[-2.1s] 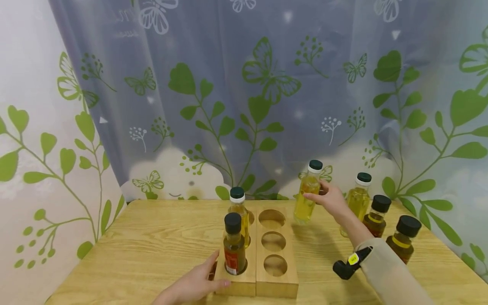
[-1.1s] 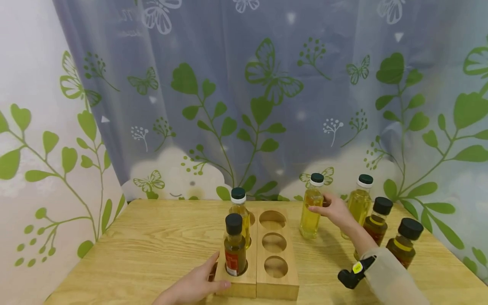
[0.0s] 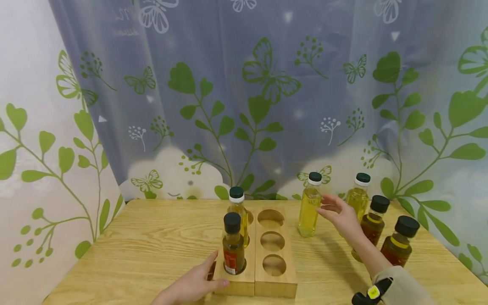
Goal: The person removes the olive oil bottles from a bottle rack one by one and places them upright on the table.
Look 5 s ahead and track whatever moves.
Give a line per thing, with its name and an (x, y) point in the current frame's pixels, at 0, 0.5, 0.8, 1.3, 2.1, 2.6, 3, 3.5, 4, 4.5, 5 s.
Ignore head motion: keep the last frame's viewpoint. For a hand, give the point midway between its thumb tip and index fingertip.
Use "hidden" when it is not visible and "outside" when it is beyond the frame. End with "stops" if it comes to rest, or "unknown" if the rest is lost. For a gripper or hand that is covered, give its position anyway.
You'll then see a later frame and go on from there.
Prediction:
clear bottle of yellow oil with white collar: (239, 214) (239, 214) (239, 214) (239, 214) (238, 215) (238, 215) (241, 212) (246, 206) (263, 197) (290, 199) (310, 207)
right hand: (316, 198) (299, 204) (281, 204) (253, 210) (239, 211) (240, 212) (241, 208) (246, 197) (266, 187) (292, 188) (309, 196)

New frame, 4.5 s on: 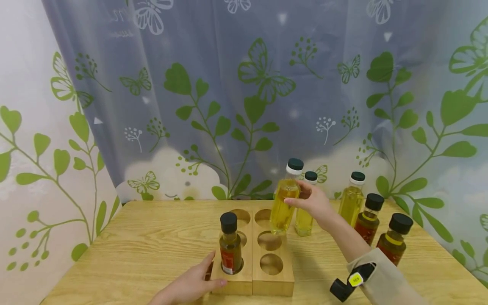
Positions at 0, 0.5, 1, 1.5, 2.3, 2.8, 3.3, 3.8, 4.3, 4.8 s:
clear bottle of yellow oil with white collar: (286, 198) (307, 207) (314, 221) (315, 227) (317, 228) (315, 225) stops
right hand: (288, 187) (305, 195) (312, 207) (311, 213) (315, 213) (320, 218) (320, 231) (291, 238) (251, 238) (230, 243)

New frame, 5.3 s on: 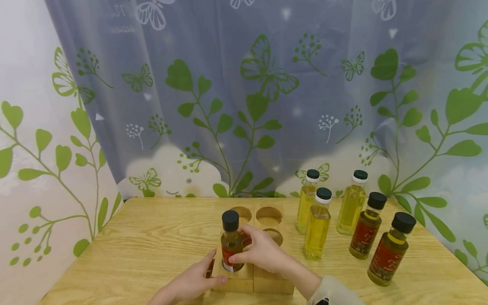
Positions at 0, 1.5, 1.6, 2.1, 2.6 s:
dark olive oil bottle with red label: (232, 243) (311, 235) (316, 239) (325, 250) hidden
right hand: (232, 241) (307, 226) (311, 229) (321, 240) unknown

